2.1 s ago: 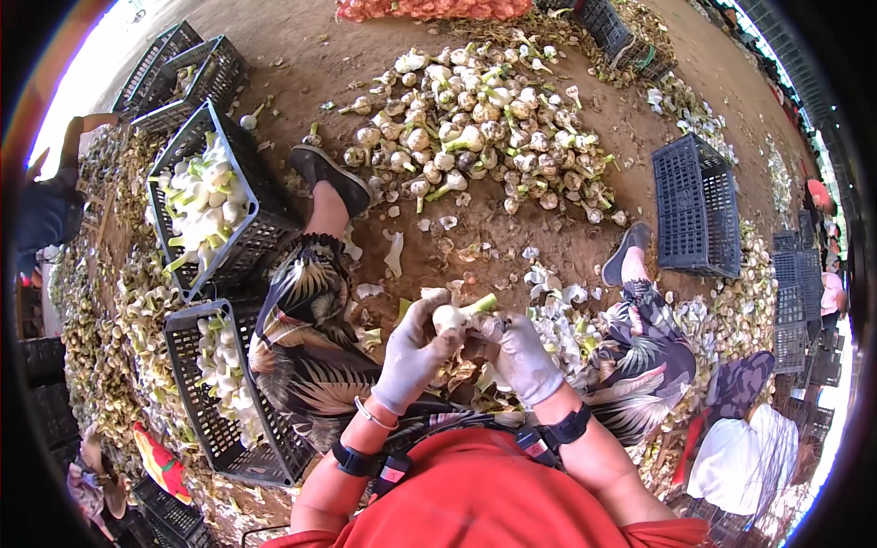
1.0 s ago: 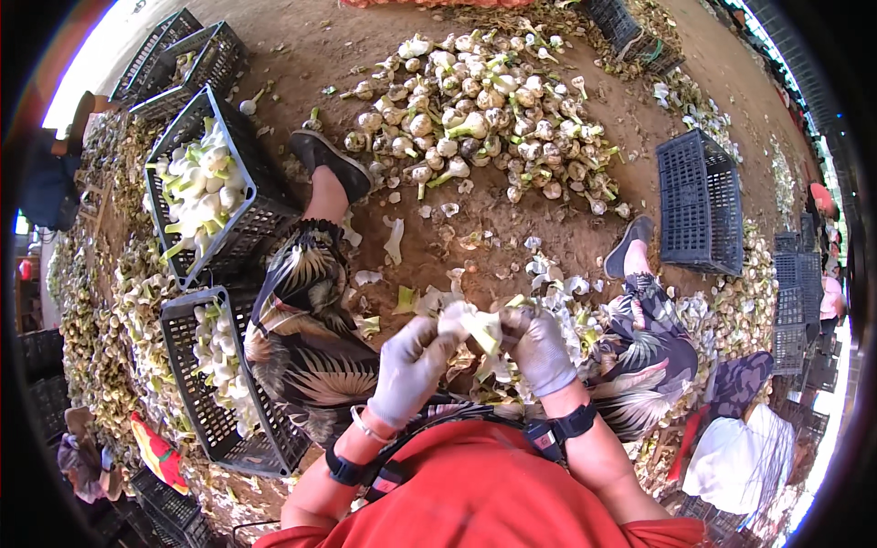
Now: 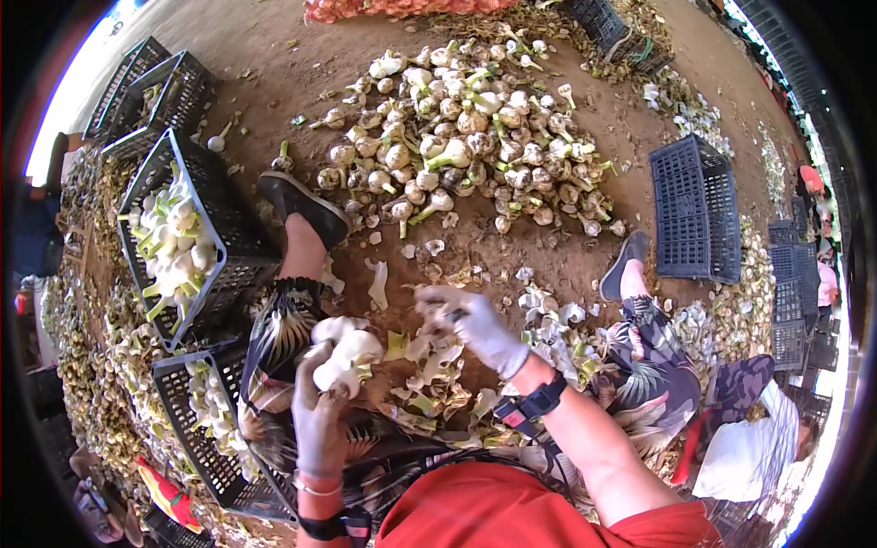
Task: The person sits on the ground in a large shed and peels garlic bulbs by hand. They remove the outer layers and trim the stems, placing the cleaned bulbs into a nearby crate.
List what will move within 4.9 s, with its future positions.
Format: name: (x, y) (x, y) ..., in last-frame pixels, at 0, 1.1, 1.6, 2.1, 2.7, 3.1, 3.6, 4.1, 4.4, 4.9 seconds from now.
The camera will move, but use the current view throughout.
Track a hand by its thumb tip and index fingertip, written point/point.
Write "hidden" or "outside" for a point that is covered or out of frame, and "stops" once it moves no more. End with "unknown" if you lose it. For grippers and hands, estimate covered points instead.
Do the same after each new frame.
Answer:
white garlic bulb with green stem: (337, 373) (395, 334) hidden hidden hidden hidden hidden hidden hidden hidden
garlic bulb with long green stem: (441, 201) (441, 201) (441, 201) (444, 245) (451, 335) (451, 359) (466, 444) (492, 357) (469, 376) (464, 401)
left hand: (339, 383)/(325, 349) (392, 341)/(383, 323) (203, 298)/(221, 277) (395, 315)/(385, 295) (453, 364)/(435, 316) (462, 372)/(457, 327) (473, 408)/(490, 444) (448, 422)/(447, 408) (443, 390)/(440, 370) (444, 409)/(452, 375)
right hand: (430, 318)/(417, 297) (412, 309)/(389, 309) (435, 234)/(431, 219) (442, 239)/(435, 232) (466, 323)/(465, 324) (476, 363)/(466, 355) (481, 392)/(469, 351) (522, 341)/(513, 340) (497, 375)/(494, 362) (488, 387)/(488, 373)

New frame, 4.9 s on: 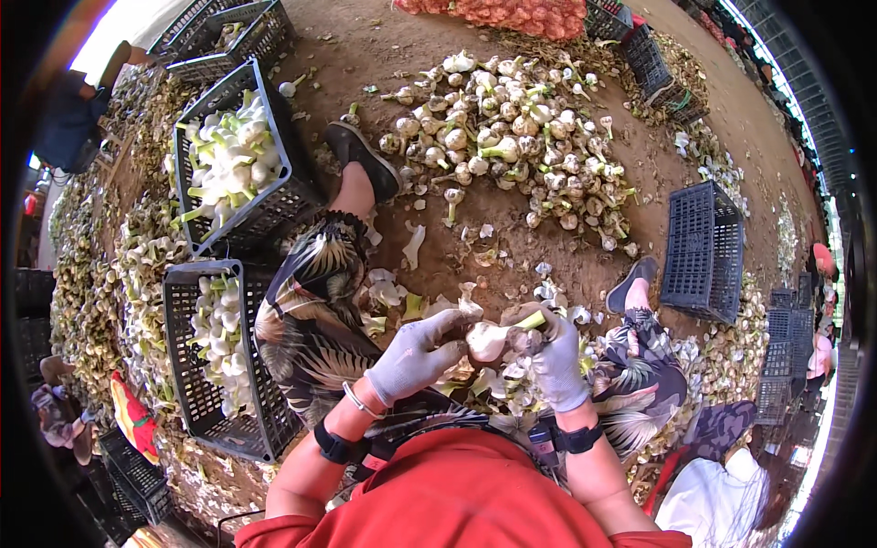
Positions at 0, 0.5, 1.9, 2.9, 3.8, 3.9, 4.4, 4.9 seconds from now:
garlic bulb with long green stem: (486, 341) (522, 321) (528, 316) hidden hidden hidden hidden hidden
small garlic bulb with green stem: (454, 196) (454, 196) (454, 196) (454, 196) (447, 291) (450, 295) (463, 305) (462, 303)
left hand: (466, 346)/(478, 317) (458, 392)/(450, 386) (439, 352)/(440, 328) (403, 267)/(404, 250) (450, 292)/(433, 258) (452, 300)/(439, 268) (472, 315)/(461, 286) (465, 313)/(458, 277)
right hand: (509, 333)/(510, 322) (551, 299)/(541, 302) (563, 302)/(544, 296) (509, 266)/(502, 257) (455, 268)/(447, 267) (460, 280)/(460, 267) (481, 299)/(476, 293) (486, 302)/(476, 291)

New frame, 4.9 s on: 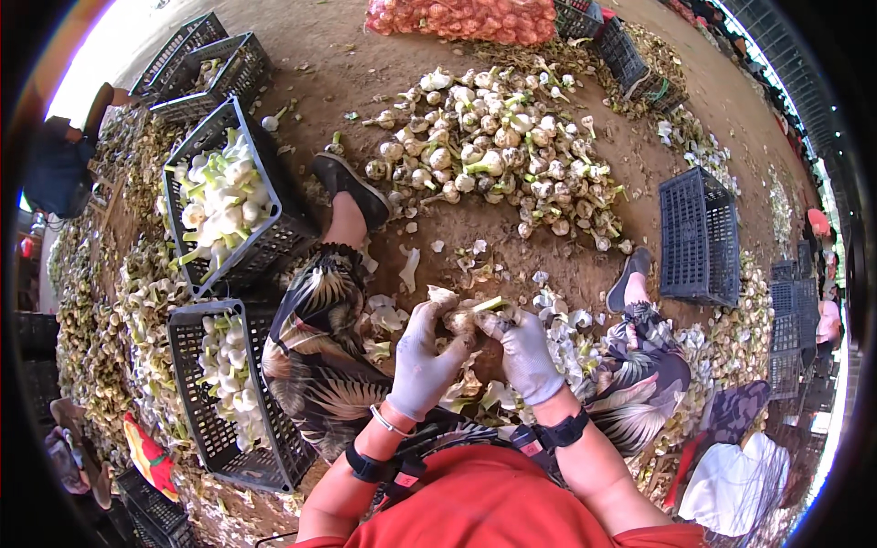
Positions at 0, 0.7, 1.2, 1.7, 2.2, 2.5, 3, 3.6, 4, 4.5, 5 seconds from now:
small garlic bulb with green stem: (462, 322) (458, 335) (469, 363) (498, 330) (497, 329) (479, 337) (421, 344) hidden hidden hidden hidden
small garlic bulb with short stem: (525, 229) (525, 229) (525, 229) (525, 229) (525, 229) (525, 229) (525, 229) (521, 223) (488, 259) (470, 312) (522, 345)
left hand: (464, 334)/(453, 300) (434, 320)/(460, 323) (456, 338)/(478, 365) (418, 336)/(427, 332) (443, 349)/(437, 337) (466, 360)/(453, 351) (415, 353)/(417, 317) (448, 316)/(453, 305) (446, 305)/(449, 301) (473, 324)/(463, 298) (521, 356)/(516, 321)
right hand: (484, 320)/(472, 311) (471, 341)/(461, 321) (492, 337)/(483, 309) (524, 326)/(509, 324) (528, 321)/(509, 317) (510, 325)/(495, 322) (467, 346)/(458, 333) (513, 247)/(513, 228) (490, 266)/(486, 251) (496, 322)/(504, 287) (538, 349)/(533, 337)

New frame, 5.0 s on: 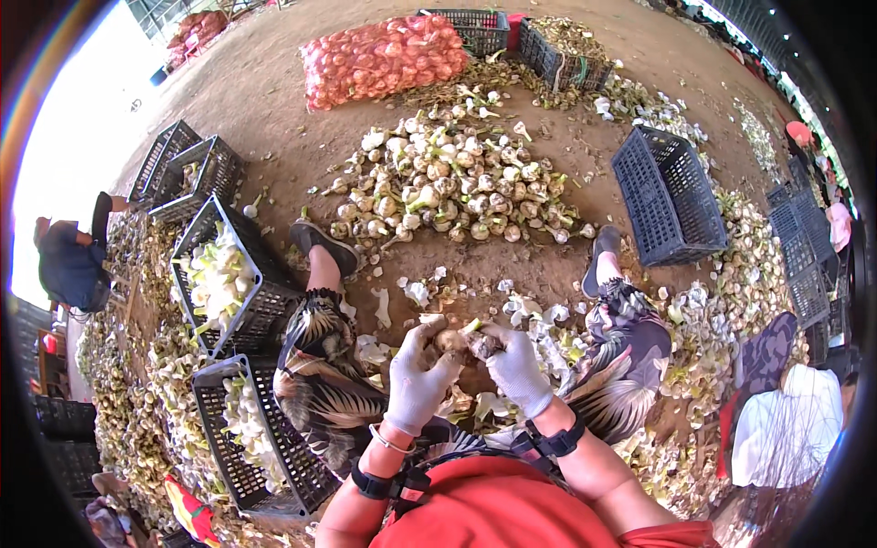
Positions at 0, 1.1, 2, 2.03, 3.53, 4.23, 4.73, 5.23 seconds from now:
small garlic bulb with short stem: (452, 340) (472, 375) (478, 347) (480, 347) hidden hidden hidden hidden
large garlic bulb with thick stem: (480, 230) (480, 230) (480, 230) (480, 230) (470, 279) (436, 337) (435, 353) (441, 354)
left hand: (454, 350)/(443, 321) (457, 358)/(479, 360) (467, 382)/(464, 379) (467, 386)/(463, 383) (446, 323)/(427, 293) (438, 345)/(426, 319) (404, 339)/(429, 332) (413, 345)/(431, 333)
right hand: (472, 341)/(468, 333) (489, 373)/(482, 353) (497, 331)/(484, 332) (498, 332)/(486, 333) (476, 276)/(474, 267) (458, 337)/(456, 331) (458, 359)/(448, 337) (459, 355)/(447, 337)

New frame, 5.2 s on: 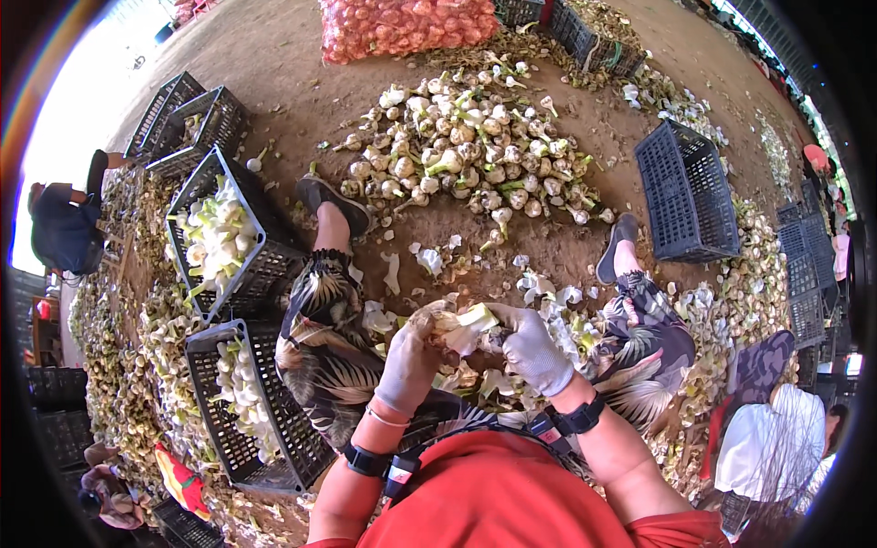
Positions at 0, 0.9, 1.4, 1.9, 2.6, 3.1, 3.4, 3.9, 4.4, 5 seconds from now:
large garlic bulb with thick stem: (459, 330) (529, 347) (525, 351) (513, 372) (480, 372) (481, 355) (472, 364) (474, 350) (462, 358) (469, 359)
left hand: (433, 320)/(452, 308) (485, 341)/(480, 311) (484, 344)/(488, 310) (455, 331)/(500, 346) (467, 345)/(466, 322) (448, 349)/(449, 333) (470, 353)/(457, 355) (475, 362)/(473, 329) (473, 362)/(473, 362) (461, 350)/(462, 336)
right hand: (482, 335)/(470, 314) (500, 353)/(493, 339) (531, 358)/(531, 328) (516, 356)/(508, 345) (495, 368)/(491, 353) (517, 365)/(503, 340) (510, 373)/(499, 354) (520, 358)/(517, 330) (511, 359)/(501, 339) (526, 339)/(520, 329)

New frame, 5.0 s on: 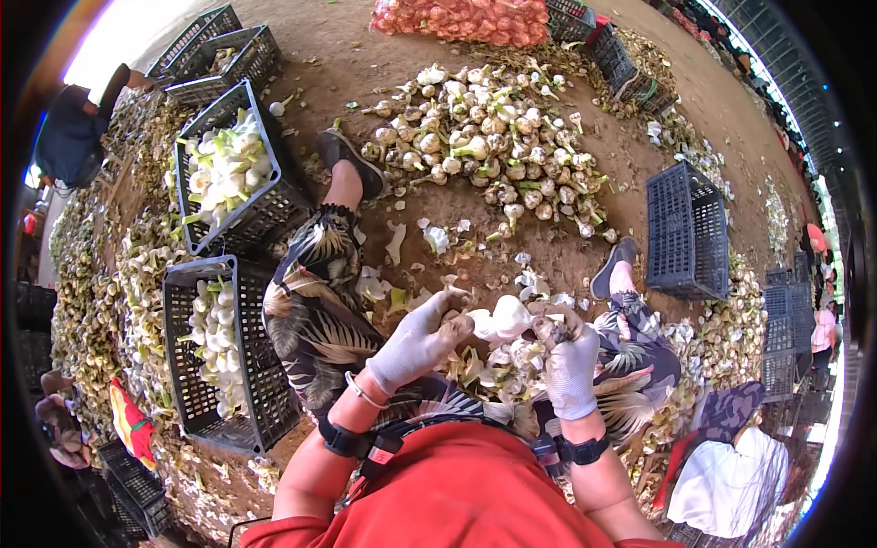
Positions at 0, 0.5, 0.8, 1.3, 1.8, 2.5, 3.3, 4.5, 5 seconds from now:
large garlic bulb with thick stem: (508, 318) (515, 346) (525, 303) (503, 324) (498, 328) (452, 315) (452, 319) (439, 316) (440, 312)
left hand: (473, 323)/(473, 311) (497, 359)/(491, 374) (452, 323)/(461, 303) (486, 345)/(484, 343) (443, 306)/(452, 318) (442, 283)/(456, 286) (446, 287)/(458, 284) (441, 313)/(438, 282) (424, 278)/(442, 284)
right hand: (536, 324)/(532, 314) (557, 324)/(538, 318) (565, 303)/(545, 297) (532, 309)/(520, 306) (528, 308)/(505, 305) (475, 340)/(465, 344) (470, 320)/(461, 327) (469, 325)/(457, 320) (467, 325)/(453, 324)

